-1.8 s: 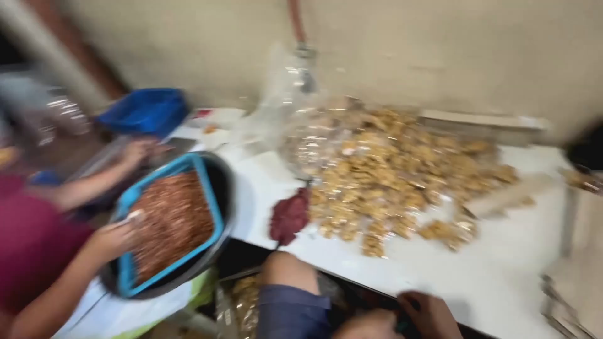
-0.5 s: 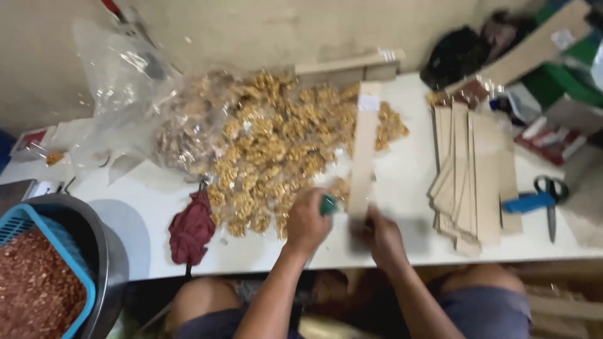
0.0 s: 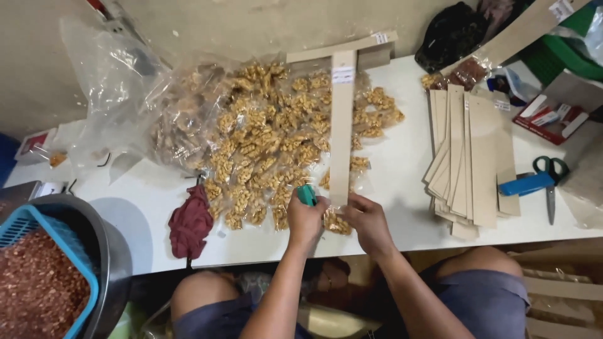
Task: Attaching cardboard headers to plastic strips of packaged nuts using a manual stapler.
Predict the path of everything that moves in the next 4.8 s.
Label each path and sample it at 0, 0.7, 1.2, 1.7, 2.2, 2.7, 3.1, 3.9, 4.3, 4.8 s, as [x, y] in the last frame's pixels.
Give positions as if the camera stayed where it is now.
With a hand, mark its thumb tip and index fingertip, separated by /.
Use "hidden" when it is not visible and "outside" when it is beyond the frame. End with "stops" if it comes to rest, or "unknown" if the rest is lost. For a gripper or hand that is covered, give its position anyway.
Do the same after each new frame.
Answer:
green stapler: [306, 196] [308, 186] [350, 186] [340, 179] [324, 176] [364, 187] [348, 183] [328, 168] [323, 186] [320, 185]
labeled cardboard header strip: [341, 130] [328, 126] [397, 127] [373, 152] [348, 135] [411, 138] [381, 146] [353, 141] [356, 156] [361, 149]
small clear packet of nuts: [337, 221] [338, 225] [374, 213] [360, 222] [350, 229] [378, 225] [365, 226] [357, 234] [353, 239] [354, 240]
small clear packet of nuts: [326, 180] [331, 173] [334, 169] [356, 209] [350, 220] [381, 215] hidden hidden hidden hidden
small clear packet of nuts: [359, 165] [359, 165] [359, 165] [359, 165] [359, 165] [359, 165] [359, 165] [335, 169] [325, 171] [353, 204]
left hand: [325, 199]/[314, 195] [317, 173]/[318, 178] [344, 192]/[343, 181] [353, 196]/[347, 184] [337, 168]/[337, 174] [355, 191]/[354, 178] [363, 197]/[357, 192] [341, 165]/[340, 172] [328, 195]/[323, 178] [340, 191]/[331, 191]
right hand: [339, 204]/[339, 192] [339, 212]/[344, 195] [377, 203]/[381, 194] [364, 200]/[366, 207] [348, 209]/[350, 208] [384, 198]/[390, 191] [387, 187]/[377, 194] [357, 198]/[357, 191] [375, 174]/[361, 188] [357, 190]/[357, 191]

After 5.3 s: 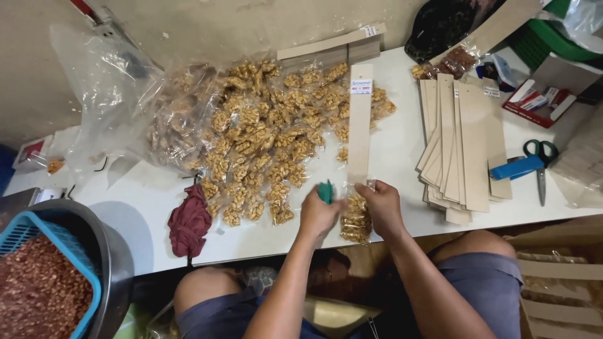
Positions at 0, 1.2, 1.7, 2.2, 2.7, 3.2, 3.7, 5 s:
green stapler: [325, 193] [320, 174] [315, 153] [295, 179] [302, 234] [323, 204] [333, 199] [303, 209]
labeled cardboard header strip: [358, 146] [353, 150] [347, 152] [351, 168] [347, 161] [347, 161] [347, 161] [350, 166]
left hand: [347, 199]/[333, 195] [337, 187]/[329, 182] [324, 140]/[332, 152] [304, 178]/[299, 180] [230, 232]/[225, 234] [244, 227]/[245, 232] [336, 223]/[340, 221] [321, 210]/[323, 214]
right hand: [353, 186]/[357, 185] [354, 177]/[353, 179] [353, 177]/[351, 179] [347, 173]/[360, 164] [296, 243]/[306, 219] [324, 198]/[326, 201] [327, 191]/[327, 198] [349, 177]/[357, 172]

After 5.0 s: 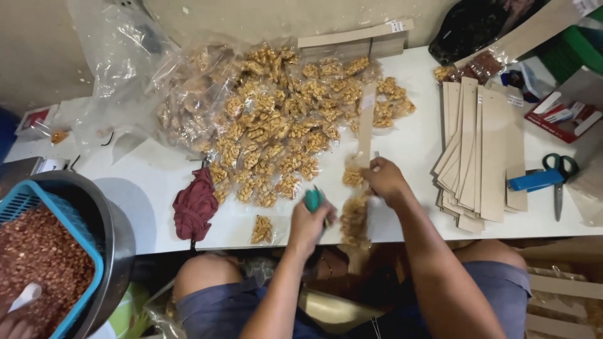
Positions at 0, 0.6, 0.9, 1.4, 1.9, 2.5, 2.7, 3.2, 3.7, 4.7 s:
green stapler: [314, 201] [322, 177] [322, 179] [326, 158] [323, 182] [328, 168] [318, 155] [307, 157] [345, 151] [323, 174]
labeled cardboard header strip: [362, 162] [361, 164] [357, 163] [344, 163] [351, 175] [358, 175] [355, 175] [352, 174] [352, 173] [376, 162]
small clear packet of nuts: [354, 175] [352, 202] [354, 201] [349, 207] hidden hidden hidden hidden hidden hidden
left hand: [332, 204]/[333, 208] [345, 188]/[332, 179] [345, 189]/[332, 179] [337, 144]/[344, 153] [323, 196]/[324, 182] [347, 179]/[337, 175] [341, 154]/[338, 157] [316, 163]/[302, 155] [341, 171]/[343, 148] [339, 184]/[333, 180]
right hand: [360, 173]/[369, 169] [356, 184]/[359, 180] [358, 184]/[357, 185] [347, 188]/[349, 184] [371, 163]/[358, 178] [359, 178]/[357, 182] [355, 180]/[357, 185] [351, 177]/[354, 168] [359, 169]/[355, 172] [381, 153]/[381, 154]

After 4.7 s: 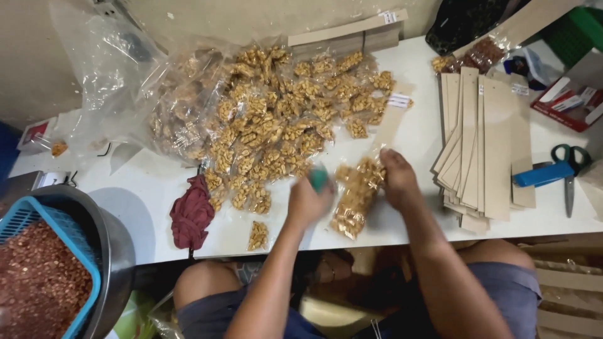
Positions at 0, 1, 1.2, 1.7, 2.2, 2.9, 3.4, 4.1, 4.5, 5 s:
green stapler: [318, 178] [337, 170] [309, 150] [331, 149] [328, 158] [326, 142] [341, 140] [364, 230] [373, 200] [322, 153]
labeled cardboard header strip: [373, 162] [365, 172] [366, 177] [364, 174] [361, 176] [364, 175] [364, 176] [390, 162] [387, 166] [364, 176]
left hand: [334, 188]/[328, 183] [335, 182]/[334, 177] [331, 157]/[325, 152] [343, 155]/[338, 145] [351, 170]/[341, 165] [344, 145]/[340, 144] [354, 125]/[355, 133] [358, 235]/[367, 220] [365, 199]/[371, 190] [348, 161]/[338, 153]
right hand: [377, 153]/[377, 153] [367, 162]/[372, 157] [376, 152]/[370, 161] [369, 162]/[367, 160] [366, 161]/[364, 165] [359, 159]/[364, 159] [368, 159]/[372, 160] [391, 157]/[405, 146] [389, 156]/[403, 144] [392, 131]/[371, 152]

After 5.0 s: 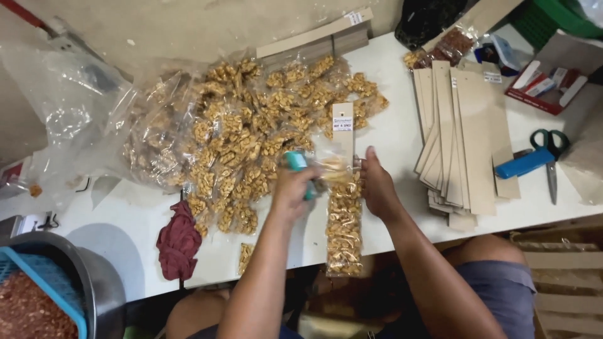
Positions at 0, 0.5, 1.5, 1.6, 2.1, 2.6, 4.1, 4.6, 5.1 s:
green stapler: [299, 169] [304, 137] [325, 148] [356, 156] [315, 142] [307, 150] [276, 261] [289, 258] [237, 253]
labeled cardboard header strip: [344, 188] [348, 188] [346, 207] [345, 209] [348, 208] [344, 206] hidden hidden hidden
labeled cardboard header strip: hidden hidden hidden hidden hidden hidden hidden [480, 141] [430, 155]
left hand: [326, 175]/[315, 168] [326, 131]/[323, 138] [317, 156]/[327, 151] [335, 157]/[349, 154] [335, 148]/[327, 146] [320, 129]/[324, 138] [290, 260]/[289, 247] [295, 267]/[293, 260] [252, 259]/[242, 256]
right hand: [366, 141]/[348, 163] [352, 159]/[353, 159] [339, 173]/[340, 156] [340, 175]/[341, 161] [345, 162]/[346, 164] [336, 170]/[337, 162] [467, 196]/[488, 189] [477, 195]/[499, 192] [422, 209]/[426, 206]

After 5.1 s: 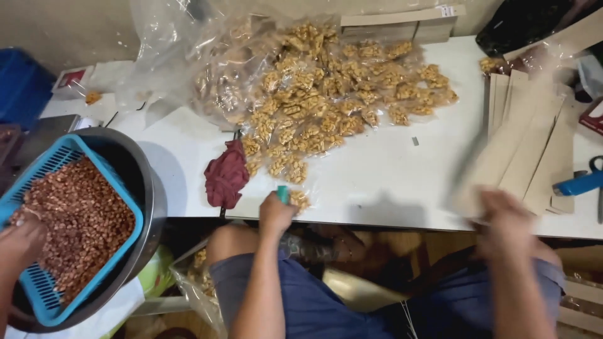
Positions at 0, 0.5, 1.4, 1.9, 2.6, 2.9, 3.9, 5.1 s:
green stapler: [282, 195] [367, 214] [336, 183] [334, 176] [337, 163] [306, 174] [339, 161] [336, 168]
labeled cardboard header strip: [504, 141] [372, 130] [388, 134] [375, 108] [349, 108] [369, 132] [352, 114] [375, 122]
small clear packet of nuts: [299, 200] [380, 201] [360, 212] [366, 202] [361, 203] [360, 206] [358, 210] [369, 211]
left hand: [295, 203]/[284, 200] [371, 215]/[367, 204] [360, 189]/[348, 179] [359, 183]/[347, 175] [347, 149]/[353, 158] [303, 183]/[298, 175] [347, 146]/[351, 153] [356, 176]/[347, 171]
right hand: [480, 190]/[483, 189] [374, 183]/[374, 180] [379, 170]/[370, 183] [371, 188]/[374, 176] [359, 195]/[365, 183] [366, 186]/[364, 183] [361, 190]/[361, 189] [377, 173]/[372, 175]

